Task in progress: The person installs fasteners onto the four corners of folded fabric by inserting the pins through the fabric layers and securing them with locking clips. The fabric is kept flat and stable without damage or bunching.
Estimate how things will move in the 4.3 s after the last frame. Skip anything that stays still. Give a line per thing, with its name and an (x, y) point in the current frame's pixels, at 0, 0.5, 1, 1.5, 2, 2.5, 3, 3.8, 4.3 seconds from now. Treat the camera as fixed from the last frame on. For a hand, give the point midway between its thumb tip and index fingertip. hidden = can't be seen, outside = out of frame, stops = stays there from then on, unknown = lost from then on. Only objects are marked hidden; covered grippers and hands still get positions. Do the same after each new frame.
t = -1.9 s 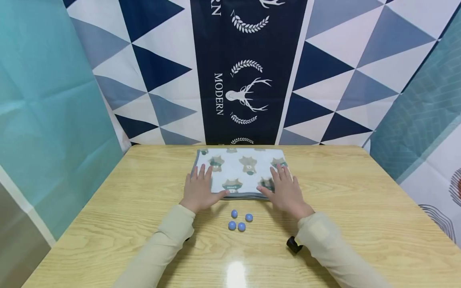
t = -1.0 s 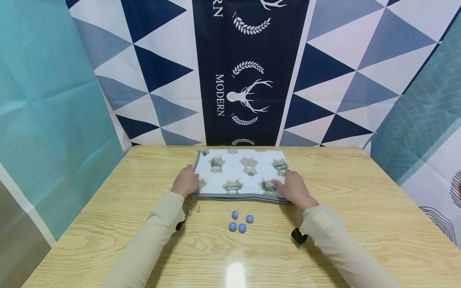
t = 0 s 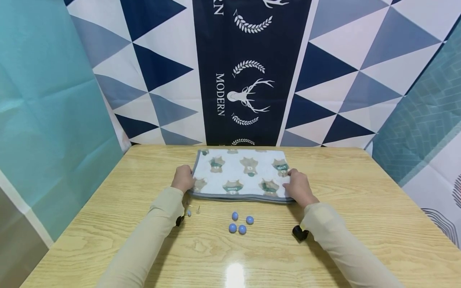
left hand: (199, 178) (199, 177) (200, 180) (205, 188) (207, 212) (205, 214) (202, 213) (205, 212) (208, 204)
right hand: (294, 178) (294, 178) (281, 170) (241, 168) (220, 180) (213, 192) (210, 195) (211, 189) (214, 182)

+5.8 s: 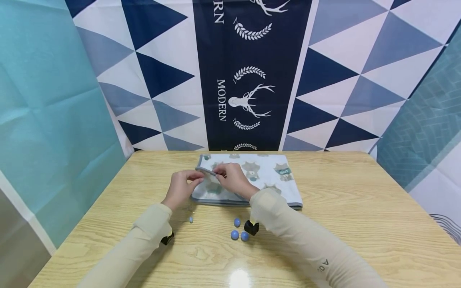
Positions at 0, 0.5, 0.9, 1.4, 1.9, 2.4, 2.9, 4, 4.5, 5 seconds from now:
round blue fastener cap: (237, 222) (237, 222) (237, 222) (237, 222) (237, 222) (237, 222) (237, 222) (236, 221) (231, 215) (223, 195)
right hand: (221, 175) (220, 176) (220, 179) (218, 180) (217, 183) (220, 184) (232, 197) (241, 223) (236, 215) (228, 196)

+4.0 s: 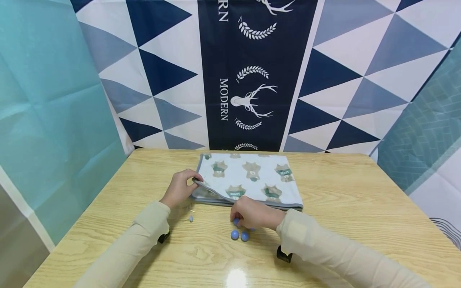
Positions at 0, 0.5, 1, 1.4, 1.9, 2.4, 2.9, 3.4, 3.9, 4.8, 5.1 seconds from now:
round blue fastener cap: (236, 221) (232, 215) (224, 195) (218, 187) (216, 179) (214, 177) (214, 176) (215, 176) (215, 176) (212, 179) (211, 177)
right hand: (241, 223) (237, 215) (229, 196) (223, 188) (222, 179) (221, 176) (221, 175) (222, 174) (222, 175) (220, 178) (218, 177)

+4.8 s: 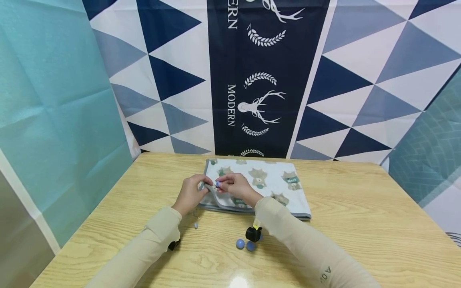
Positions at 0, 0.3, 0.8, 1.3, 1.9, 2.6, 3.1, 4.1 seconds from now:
left hand: (218, 187) (218, 186) (218, 182) (217, 181) (211, 187) (207, 196) (209, 208) (203, 227)
right hand: (225, 183) (224, 182) (220, 187) (222, 187) (230, 177) (256, 160) (268, 161) (254, 165)

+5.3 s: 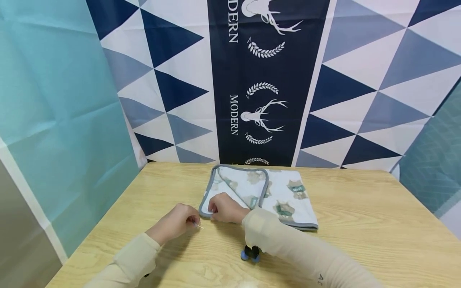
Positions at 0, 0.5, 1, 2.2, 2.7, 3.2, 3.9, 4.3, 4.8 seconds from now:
round blue fastener cap: (244, 255) (244, 255) (244, 255) (244, 255) (244, 255) (243, 255) (234, 220) (231, 204) (225, 190)
left hand: (203, 224) (205, 218) (214, 204) (220, 194) (218, 196) (217, 197) (219, 197) stops
right hand: (218, 215) (221, 201) (227, 190) (224, 194) (234, 205) (247, 260) (241, 222) (238, 204) (233, 191)

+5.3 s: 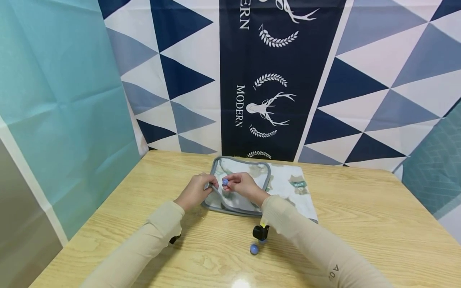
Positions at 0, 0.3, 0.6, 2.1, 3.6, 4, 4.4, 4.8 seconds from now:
left hand: (223, 189) (223, 189) (223, 189) (222, 185) (207, 211) (203, 214) (205, 218) (208, 220)
right hand: (233, 183) (232, 182) (231, 182) (230, 185) (248, 175) (262, 168) (269, 167) (273, 169)

